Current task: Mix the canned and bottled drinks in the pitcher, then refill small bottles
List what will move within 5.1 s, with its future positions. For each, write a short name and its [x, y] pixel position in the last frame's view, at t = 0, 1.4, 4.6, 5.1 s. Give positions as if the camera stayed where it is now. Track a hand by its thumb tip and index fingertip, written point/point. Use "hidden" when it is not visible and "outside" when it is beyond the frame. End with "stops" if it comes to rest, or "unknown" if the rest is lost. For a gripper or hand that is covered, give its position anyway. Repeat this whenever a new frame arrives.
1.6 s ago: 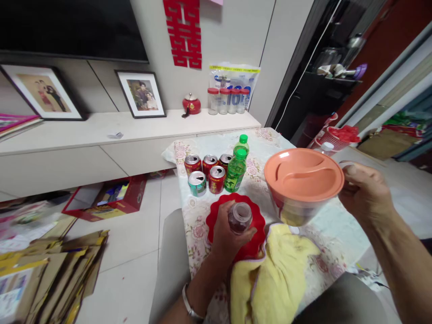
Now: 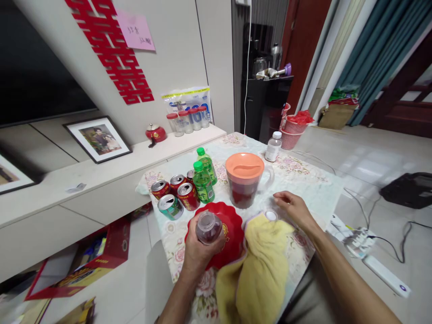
white bottle cap: [271, 215] [217, 215] hidden hidden
right hand: [274, 199]/[274, 198] [214, 223]/[205, 212] unknown

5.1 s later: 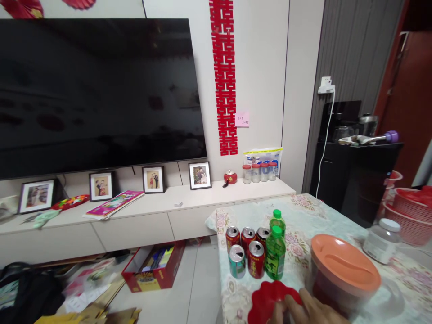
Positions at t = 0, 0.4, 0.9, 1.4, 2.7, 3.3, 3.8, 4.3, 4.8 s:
white bottle cap: hidden hidden [298, 315] [309, 299] [299, 318] [297, 317] [300, 321] stops

